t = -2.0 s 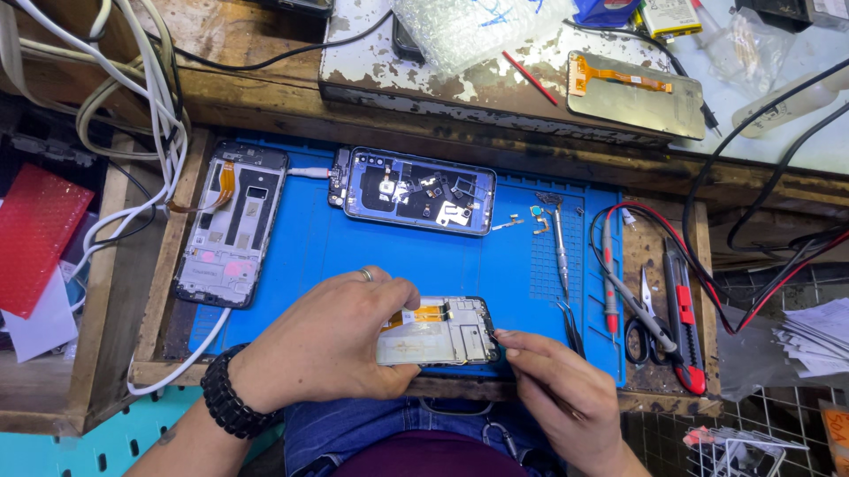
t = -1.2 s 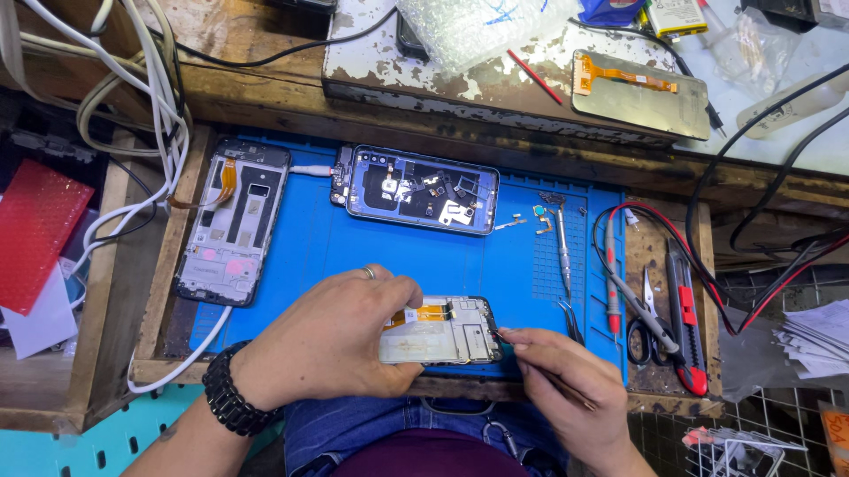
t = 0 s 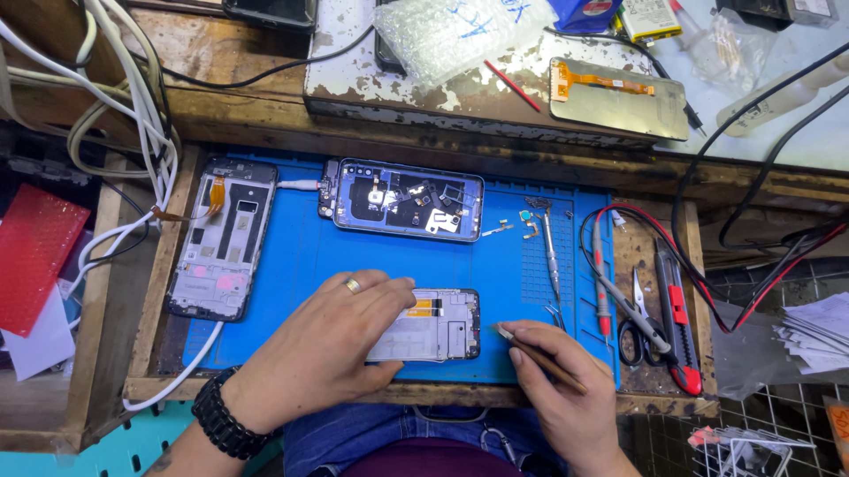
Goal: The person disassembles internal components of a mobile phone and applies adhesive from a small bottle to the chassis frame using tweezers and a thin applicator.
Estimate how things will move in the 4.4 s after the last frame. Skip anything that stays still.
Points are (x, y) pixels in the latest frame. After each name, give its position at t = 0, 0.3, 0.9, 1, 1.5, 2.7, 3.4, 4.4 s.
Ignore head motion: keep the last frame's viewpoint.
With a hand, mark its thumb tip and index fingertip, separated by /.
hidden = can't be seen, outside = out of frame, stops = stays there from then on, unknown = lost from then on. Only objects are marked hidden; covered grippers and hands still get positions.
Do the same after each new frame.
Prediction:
silver phone chassis frame with black rim: (410, 326) (412, 332) (437, 348) (437, 348) (437, 345) (423, 318) (418, 318) (427, 344)
left hand: (395, 367)/(414, 297) (396, 375)/(413, 310) (411, 374)/(421, 327) (412, 371)/(422, 327) (417, 365)/(426, 324) (399, 348)/(467, 304) (413, 348)/(477, 315) (407, 390)/(473, 320)
right hand: (517, 354)/(517, 332) (516, 352)/(515, 331) (501, 353)/(499, 337) (500, 352)/(498, 336) (502, 353)/(500, 337) (523, 348)/(525, 331) stops

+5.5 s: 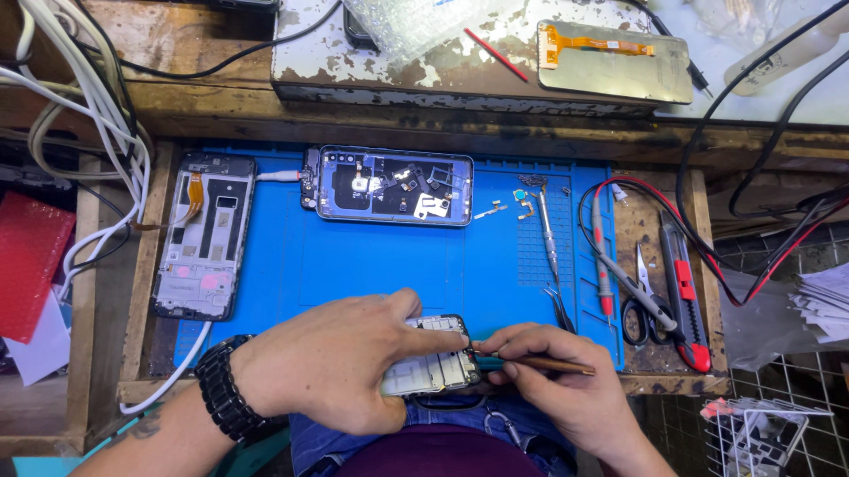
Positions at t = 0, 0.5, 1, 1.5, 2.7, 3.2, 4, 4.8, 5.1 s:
thin brown-handled blade tool: (536, 362) (527, 358) (524, 362) hidden (525, 388) (529, 394) (534, 393) (527, 386) (527, 391)
right hand: (516, 367)/(505, 356) (510, 367)/(491, 359) (505, 368)/(489, 356) (503, 380)/(488, 362) (491, 388)/(491, 366) (495, 378)/(495, 361) (505, 378)/(503, 361) (502, 377)/(495, 359) (501, 380)/(494, 361)

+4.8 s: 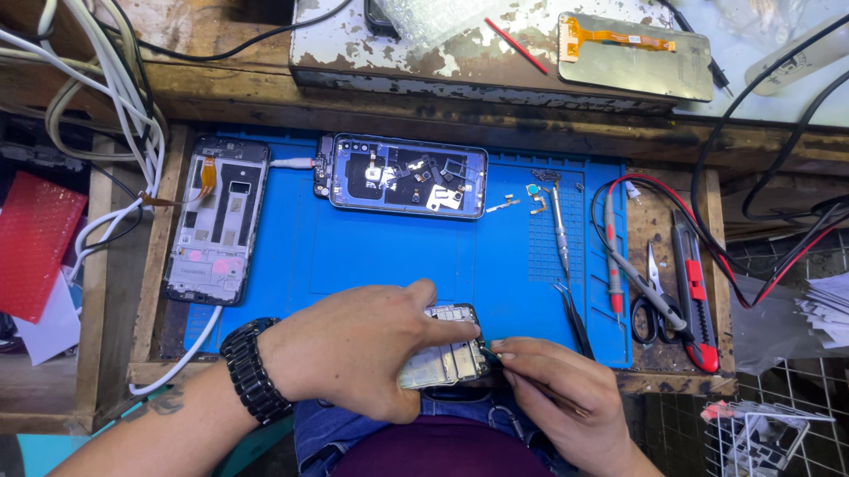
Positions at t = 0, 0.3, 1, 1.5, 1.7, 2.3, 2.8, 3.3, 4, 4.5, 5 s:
silver phone chassis frame with black rim: (423, 354) (424, 354) (423, 354) (422, 353) (423, 353) (423, 354) (426, 358) (449, 342) (458, 333) stops
thin brown-handled blade tool: (537, 384) (538, 390) (541, 390) (540, 388) (543, 389) (538, 389) (554, 362) (528, 347) (526, 354) (523, 353) (516, 354)
left hand: (405, 404)/(475, 336) (405, 405)/(474, 334) (405, 404)/(473, 330) (403, 399)/(470, 342) (403, 401)/(472, 341) (405, 400)/(474, 340) (405, 405)/(469, 341) (427, 367)/(454, 315) (446, 376)/(451, 329) (454, 380)/(450, 337) (456, 377)/(449, 339)
right hand: (512, 374)/(506, 356) (511, 377)/(505, 358) (515, 375)/(509, 356) (514, 373)/(509, 353) (515, 375)/(512, 358) (512, 376)/(506, 358) (525, 353)/(523, 328) (483, 341)/(499, 309) (486, 334)/(500, 314) stops

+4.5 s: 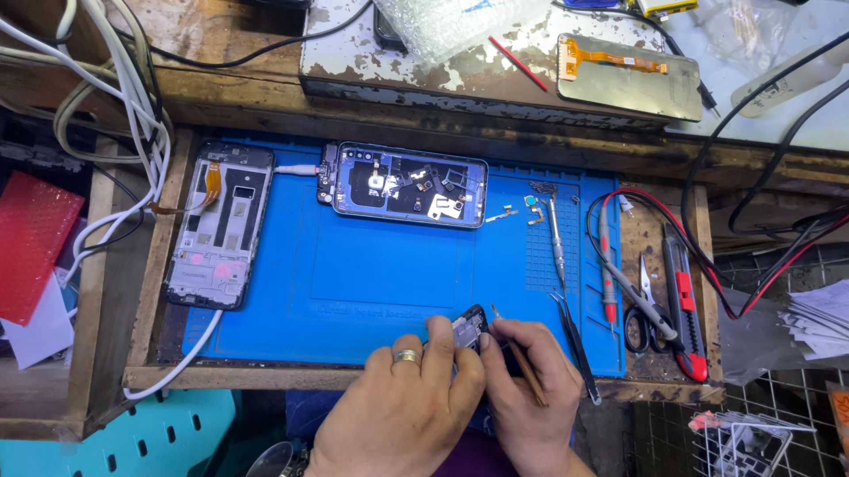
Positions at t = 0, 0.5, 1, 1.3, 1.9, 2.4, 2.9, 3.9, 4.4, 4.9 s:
thin brown-handled blade tool: (521, 359) (515, 360) (511, 359) (512, 359) (514, 361) (515, 361) (543, 355) (555, 369) (551, 373) (550, 359)
right hand: (484, 341)/(497, 325) (484, 338)/(495, 324) (482, 337)/(493, 324) (484, 337)/(493, 325) (485, 338)/(493, 326) (484, 338)/(493, 326) (514, 355)/(529, 324) (522, 368)/(534, 348) (519, 369)/(529, 349) (512, 356)/(525, 340)

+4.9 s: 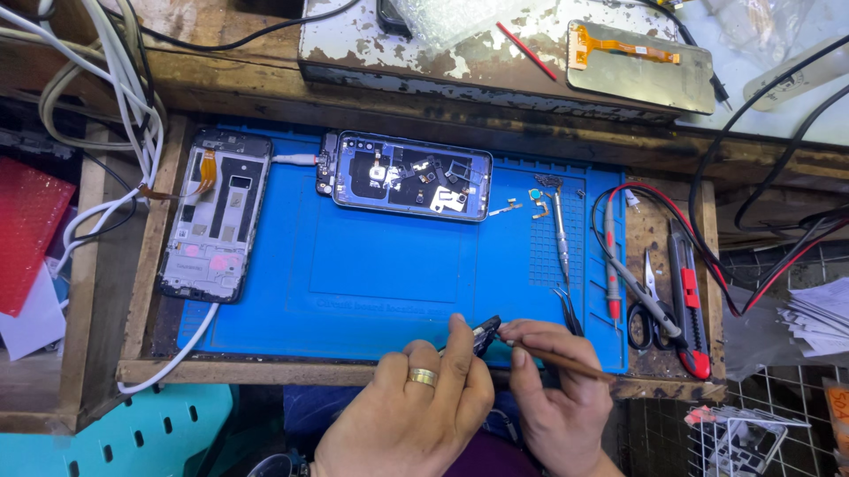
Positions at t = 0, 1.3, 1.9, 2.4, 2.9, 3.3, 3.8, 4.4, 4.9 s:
thin brown-handled blade tool: (554, 358) (529, 300) (518, 287) (519, 281) (529, 275) (583, 293) (517, 319) (512, 324) (509, 332)
left hand: (461, 389)/(461, 350) (456, 387)/(454, 346) (454, 387)/(450, 347) (455, 389)/(453, 346) (456, 386)/(451, 345) (452, 383)/(452, 338) stops
right hand: (515, 353)/(529, 338) (502, 326)/(503, 314) (497, 318)/(499, 311) (496, 314)/(501, 312) (505, 306)/(506, 302) (553, 301)/(543, 294) (500, 334)/(489, 325) (488, 341)/(490, 330) (485, 335)/(491, 336)

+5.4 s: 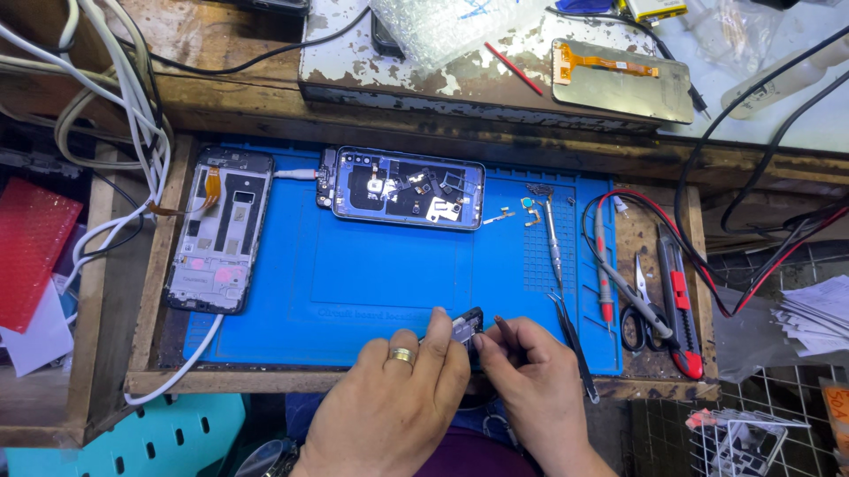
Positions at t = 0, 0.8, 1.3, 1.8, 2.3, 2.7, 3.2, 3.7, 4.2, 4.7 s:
silver phone chassis frame with black rim: (460, 333) (463, 346) (437, 340) (422, 323) (411, 325) stops
thin brown-handled blade tool: (508, 334) (517, 335) (549, 321) (560, 287) (547, 290) (544, 291) (546, 297) (548, 302) stops
tiny dark phone component: hidden hidden (513, 328) (526, 298) (516, 305) (517, 311) (513, 312) (514, 322) stops
left hand: (446, 386)/(443, 340) (439, 381)/(447, 343) (405, 372)/(438, 311) (414, 366)/(448, 285) (500, 324)/(506, 303) (511, 316)/(518, 308) (507, 313)/(513, 305) (513, 340)/(522, 315) stops
right hand: (481, 341)/(483, 346) (487, 348)/(494, 354) (516, 336)/(521, 336) (539, 301)/(532, 305) (535, 306)/(527, 320) (533, 307)/(517, 319) (523, 311)/(508, 309) (523, 318)/(509, 315) (524, 321)/(506, 320) (524, 321)/(509, 322)

